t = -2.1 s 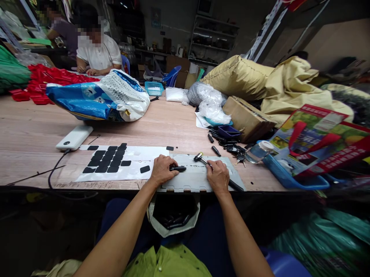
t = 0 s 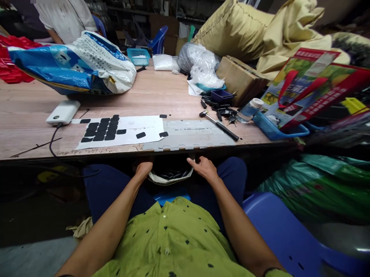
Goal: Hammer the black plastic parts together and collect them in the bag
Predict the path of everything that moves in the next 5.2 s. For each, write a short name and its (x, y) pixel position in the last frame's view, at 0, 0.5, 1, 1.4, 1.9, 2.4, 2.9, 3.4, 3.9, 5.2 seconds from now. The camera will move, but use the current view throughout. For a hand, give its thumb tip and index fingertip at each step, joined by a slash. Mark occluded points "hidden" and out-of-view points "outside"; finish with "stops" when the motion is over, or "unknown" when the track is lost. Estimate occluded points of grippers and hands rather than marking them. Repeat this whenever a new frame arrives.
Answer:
right hand: (189, 158)/(196, 164) (193, 175)/(192, 176) (196, 188)/(195, 185) (191, 183)/(193, 184) (193, 180)/(194, 179) (191, 176)/(197, 182) (192, 176)/(195, 181) (192, 170)/(193, 175) (189, 168)/(191, 171) (201, 152)/(204, 155)

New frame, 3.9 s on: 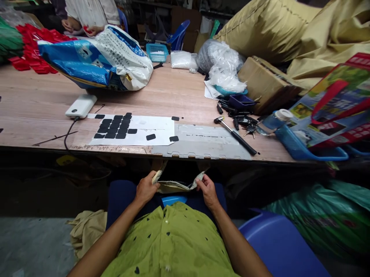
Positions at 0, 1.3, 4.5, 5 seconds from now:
beige cloth bag of black parts: (176, 179) (179, 166) hidden hidden
blue plastic stool: (174, 201) (174, 201) outside outside
left hand: (157, 184)/(159, 177) (144, 152)/(154, 150) unknown
right hand: (196, 178)/(197, 180) (211, 163)/(213, 166) outside outside

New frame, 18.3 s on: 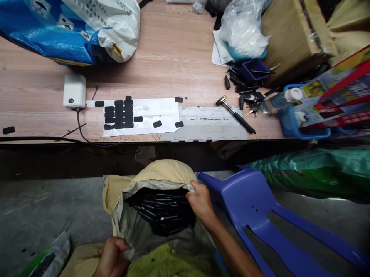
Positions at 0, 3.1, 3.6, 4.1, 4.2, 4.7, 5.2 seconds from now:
beige cloth bag of black parts: (159, 209) hidden hidden (172, 178) (171, 179) (166, 181) (163, 181)

